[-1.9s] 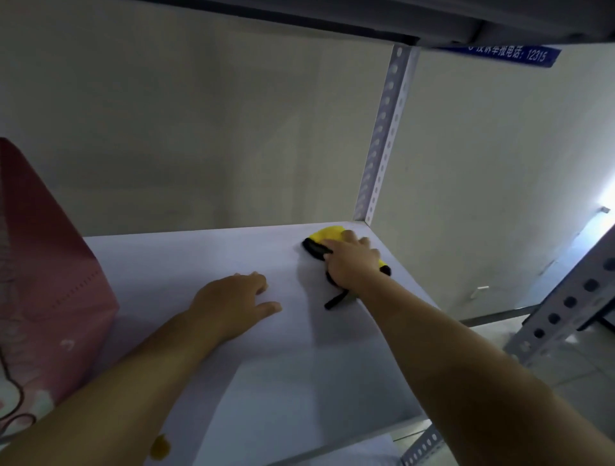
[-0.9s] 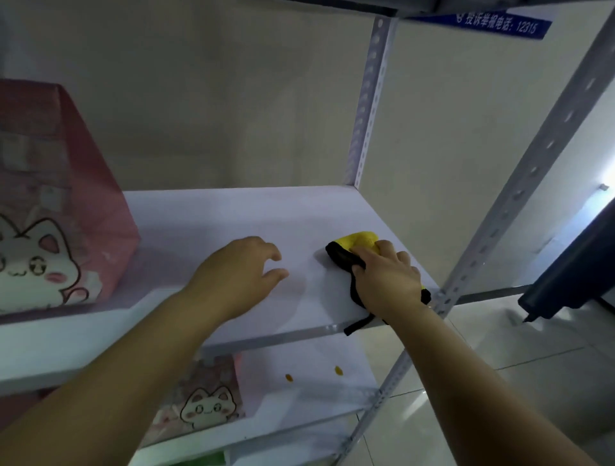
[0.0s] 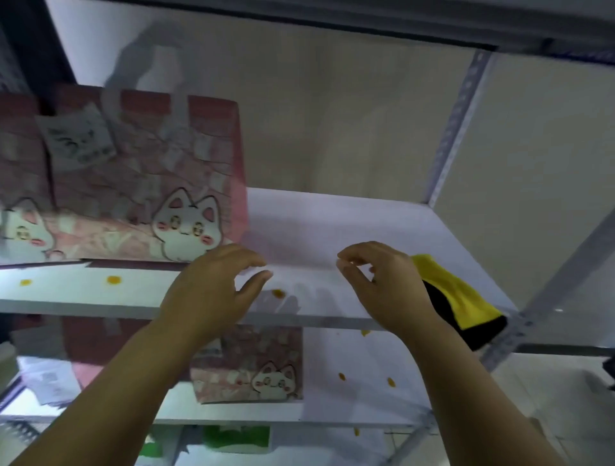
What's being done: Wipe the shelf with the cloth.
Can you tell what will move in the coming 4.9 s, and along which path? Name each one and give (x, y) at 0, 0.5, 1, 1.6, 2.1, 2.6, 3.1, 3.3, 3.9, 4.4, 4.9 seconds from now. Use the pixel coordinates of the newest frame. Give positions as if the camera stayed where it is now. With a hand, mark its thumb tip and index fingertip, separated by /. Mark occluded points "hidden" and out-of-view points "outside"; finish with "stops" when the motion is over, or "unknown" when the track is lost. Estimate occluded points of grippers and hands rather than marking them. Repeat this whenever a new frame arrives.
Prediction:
yellow and black cloth: (459, 303) (459, 303) (459, 303) (459, 303) (459, 303) (459, 303) (430, 291) (401, 298) (272, 297) (221, 292) (147, 241)
pink cat bag with handwritten number tag: (149, 178) (149, 178) (190, 178) (309, 171) stops
left hand: (269, 274)/(265, 264) (108, 235)/(104, 215) (121, 216)/(102, 185) (247, 190)/(245, 165) (254, 199)/(241, 178) (274, 251)/(274, 245) (261, 282)/(259, 276) (241, 289)/(235, 281) (199, 297)/(201, 296) (176, 300)/(184, 299) (12, 272)/(14, 247)
right hand: (341, 259)/(337, 257) (213, 222)/(236, 210) (274, 213)/(268, 211) (368, 198)/(366, 197) (376, 197)/(385, 194) (373, 264)/(376, 267) (412, 284)/(421, 270) (385, 287)/(395, 274) (263, 291)/(266, 271) (215, 286)/(226, 271) (152, 238)/(155, 219)

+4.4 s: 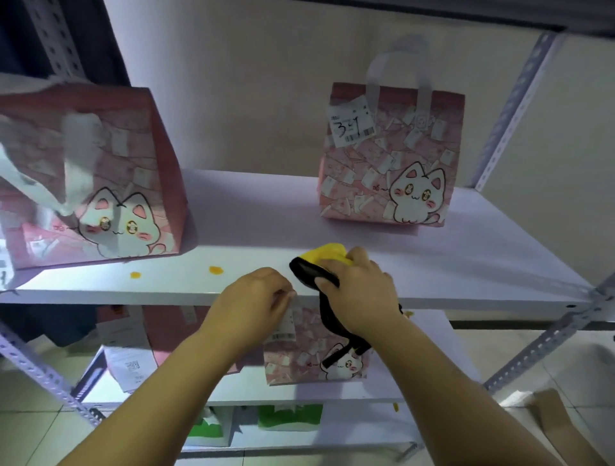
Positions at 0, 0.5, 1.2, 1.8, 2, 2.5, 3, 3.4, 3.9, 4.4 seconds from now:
yellow and black cloth: (329, 279) (249, 231) (222, 194) (244, 192) (245, 196) (240, 256) (152, 274) (130, 268) (198, 272) (155, 274)
pink cat bag with long receipt: (86, 173) (86, 173) (122, 186) (153, 165) (148, 161) (154, 156) stops
left hand: (291, 287)/(293, 286) (135, 265)/(132, 241) (111, 234)/(101, 193) (148, 214)/(141, 175) (142, 217)/(134, 181) (100, 263)/(100, 257) (75, 275)/(85, 273) (39, 280)/(48, 281) (31, 280)/(44, 282) (36, 278)/(43, 281)
right hand: (320, 273)/(321, 259) (258, 229)/(255, 210) (232, 193)/(229, 185) (253, 192)/(251, 182) (253, 195)/(251, 186) (251, 244)/(257, 235) (175, 263)/(185, 251) (150, 254)/(170, 248) (220, 257)/(238, 252) (180, 259)/(192, 248)

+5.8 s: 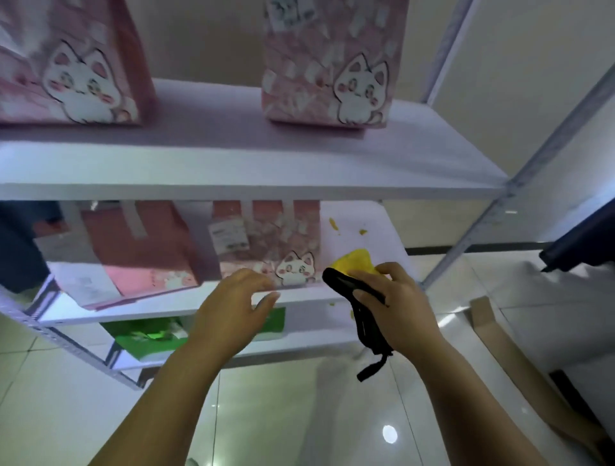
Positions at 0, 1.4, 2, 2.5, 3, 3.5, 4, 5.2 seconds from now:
yellow and black cloth: (357, 290) (358, 289) (355, 278) (394, 279) (358, 274) (353, 276) (365, 257) (348, 241)
left hand: (275, 290)/(277, 284) (333, 305)/(335, 300) (333, 308)/(335, 301) (338, 294)/(335, 293) (337, 294)/(334, 294) (336, 297)/(335, 297) (340, 289)/(337, 289) (344, 279)/(343, 279)
right hand: (358, 290)/(351, 271) (363, 289)/(362, 283) (355, 276)/(348, 265) (390, 273)/(391, 264) (361, 273)/(353, 261) (357, 277)/(349, 267) (367, 260)/(361, 249) (349, 244)/(343, 236)

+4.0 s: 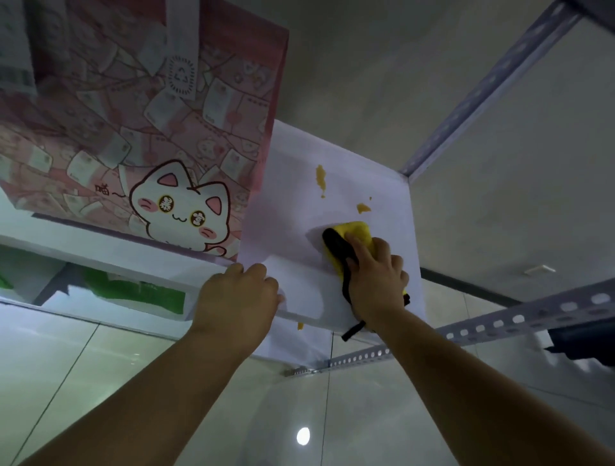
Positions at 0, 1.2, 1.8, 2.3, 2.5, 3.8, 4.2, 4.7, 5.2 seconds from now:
yellow and black cloth: (350, 252) (334, 215) (347, 181) (321, 185) (320, 184) (358, 260) (360, 266) (376, 283) (376, 283)
pink cat bag with printed label: (139, 125) (139, 125) (139, 125) (139, 125) (139, 125) (139, 125) (139, 125) (139, 125) (196, 148)
left hand: (277, 291)/(271, 289) (294, 275)/(295, 273) (302, 263)/(295, 250) (289, 285)/(286, 275) (295, 267)/(289, 258) (285, 297)/(291, 274) (243, 331)/(244, 305) (65, 258)/(69, 218) (88, 184)/(65, 135)
right hand: (351, 257)/(350, 234) (333, 218)/(328, 201) (352, 180)/(348, 173) (321, 182)/(315, 168) (316, 186)/(312, 170) (359, 262)/(364, 249) (335, 265)/(344, 238) (226, 201)/(242, 189) (313, 189)/(304, 183)

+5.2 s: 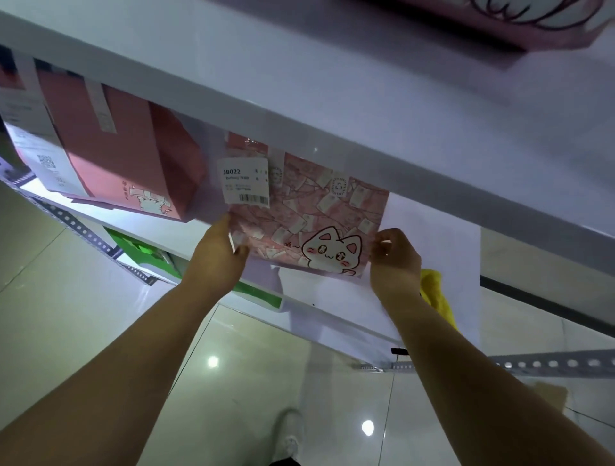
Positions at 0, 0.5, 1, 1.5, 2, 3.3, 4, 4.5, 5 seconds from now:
yellow and black cloth: (435, 298) (435, 298) (435, 298) (435, 298) (435, 298) (419, 295) (403, 328) (249, 315) (104, 241)
pink cat bag with printed label: (303, 213) (333, 218) (330, 213) stops
plain pink bag with receipt: (101, 149) (101, 149) (101, 149) (101, 149) (150, 148) (162, 151) stops
left hand: (249, 243)/(238, 215) (270, 254)/(262, 221) (148, 252)/(152, 226) (37, 192)/(23, 157) (71, 182)/(67, 152) (309, 313)/(311, 294) (309, 330)/(309, 313) (102, 339)/(113, 319) outside
right hand: (380, 245)/(373, 242) (386, 263)/(399, 241) (256, 250)/(272, 234) (148, 199)/(178, 171) (177, 197)/(205, 169) (420, 321)/(441, 303) (399, 345)/(412, 333) (211, 354)/(226, 309) (48, 257)/(44, 218)

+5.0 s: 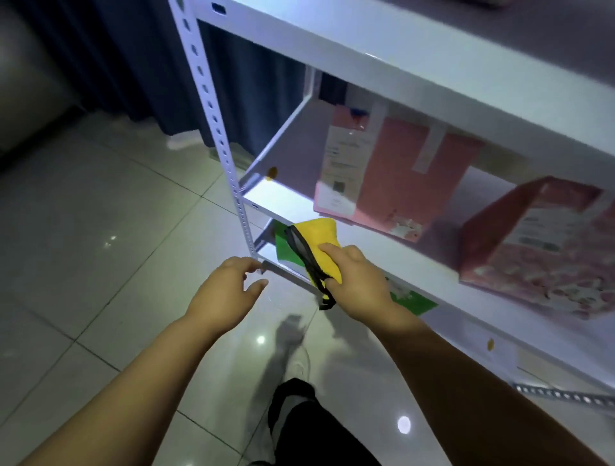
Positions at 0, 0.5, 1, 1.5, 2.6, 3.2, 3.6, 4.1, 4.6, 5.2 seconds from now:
yellow and black cloth: (315, 252) (275, 203) (291, 182) (288, 184) (321, 279) (431, 378) (481, 399) (470, 358) (471, 348) (458, 333)
left hand: (265, 278)/(262, 264) (228, 178)/(207, 154) (231, 152)/(226, 139) (232, 151)/(227, 142) (264, 251)/(263, 238) (386, 344)/(382, 329) (455, 392)/(449, 378) (446, 360)/(443, 349) (438, 347)/(438, 343) (441, 347)/(439, 340)
right hand: (329, 275)/(321, 240) (275, 216)/(277, 193) (278, 173)/(284, 159) (279, 175)/(276, 159) (314, 269)/(310, 258) (445, 380)/(443, 362) (506, 408)/(499, 393) (483, 370)/(481, 359) (479, 359)/(483, 348) (463, 342)/(466, 329)

